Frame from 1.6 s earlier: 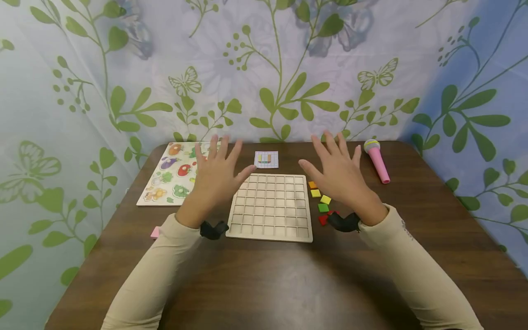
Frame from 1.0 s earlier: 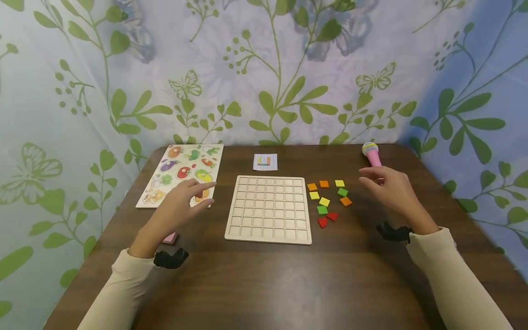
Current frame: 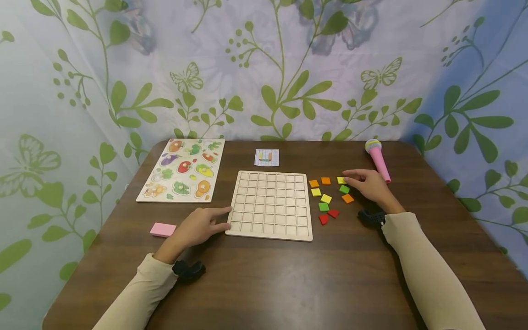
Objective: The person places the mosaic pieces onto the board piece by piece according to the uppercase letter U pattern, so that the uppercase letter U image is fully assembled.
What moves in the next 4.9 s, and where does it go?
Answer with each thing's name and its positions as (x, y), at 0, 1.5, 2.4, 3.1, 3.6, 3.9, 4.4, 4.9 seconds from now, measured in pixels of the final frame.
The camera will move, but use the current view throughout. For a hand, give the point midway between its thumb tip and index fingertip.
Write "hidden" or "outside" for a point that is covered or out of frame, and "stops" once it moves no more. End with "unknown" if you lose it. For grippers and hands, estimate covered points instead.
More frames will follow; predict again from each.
yellow square tile: (342, 181) (342, 180) (343, 178) (339, 173) (322, 169) (306, 170) (276, 175) (256, 182)
right hand: (348, 177) (350, 182) (351, 180) (347, 175) (329, 171) (312, 171) (282, 176) (261, 182)

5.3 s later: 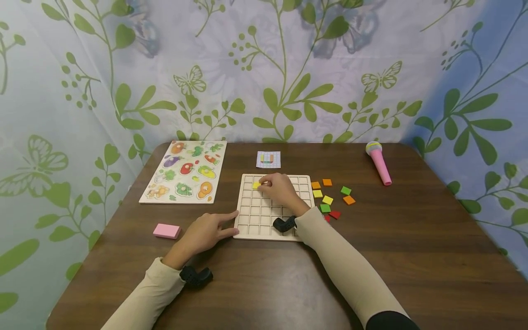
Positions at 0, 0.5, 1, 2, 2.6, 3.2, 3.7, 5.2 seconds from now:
right hand: (261, 185) (261, 185) (262, 182) (321, 187) (337, 202) (336, 202) (336, 204) (332, 198)

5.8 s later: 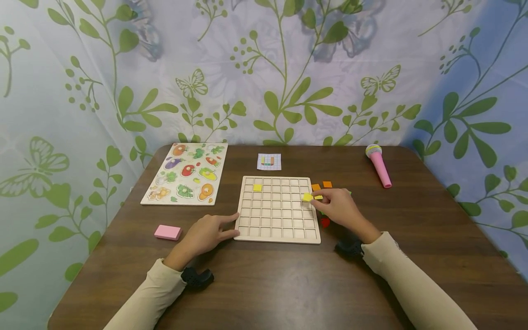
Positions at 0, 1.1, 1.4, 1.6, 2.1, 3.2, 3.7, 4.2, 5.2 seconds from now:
yellow square tile: (308, 197) (283, 194) (270, 192) (265, 190) (260, 192) (256, 194) stops
right hand: (315, 200) (289, 195) (276, 194) (272, 193) (266, 193) (262, 195) (262, 196) (263, 195) (319, 191)

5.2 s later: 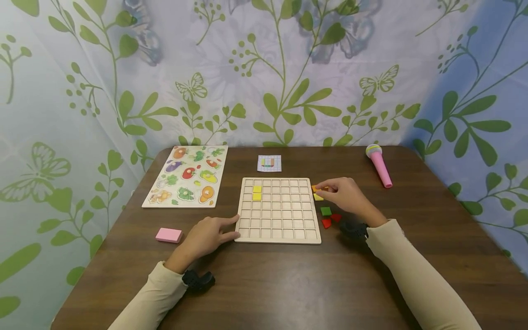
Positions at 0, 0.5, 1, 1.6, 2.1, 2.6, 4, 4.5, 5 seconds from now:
yellow square tile: (318, 197) (318, 197) (318, 196) (318, 196) (318, 197) (318, 196) (306, 194) (300, 197) (284, 199)
right hand: (320, 192) (329, 196) (327, 197) (326, 197) (326, 198) (326, 199) (313, 197) (306, 199) (291, 202)

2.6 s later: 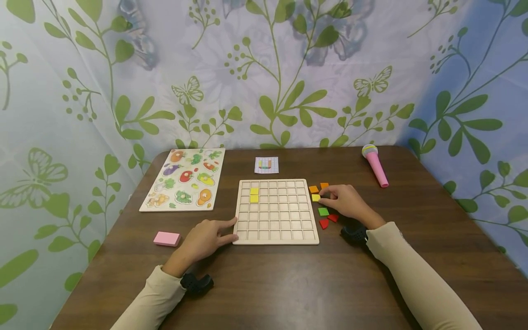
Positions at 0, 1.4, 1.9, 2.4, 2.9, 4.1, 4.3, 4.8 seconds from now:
yellow square tile: (315, 197) (303, 195) (297, 198) (282, 200) (272, 203) (253, 207) stops
right hand: (323, 199) (310, 198) (303, 200) (289, 203) (279, 205) (260, 208) stops

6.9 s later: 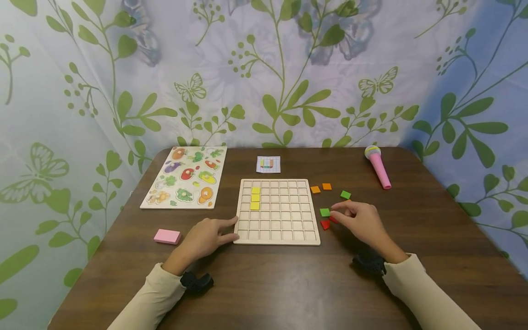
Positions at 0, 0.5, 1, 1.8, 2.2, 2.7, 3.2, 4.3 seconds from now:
red square tile: (334, 219) (334, 219) (334, 218) (335, 218) (336, 218) (336, 216) (328, 219) (303, 217)
right hand: (336, 214) (346, 219) (345, 221) (343, 221) (344, 220) (344, 219) (336, 220) (309, 220)

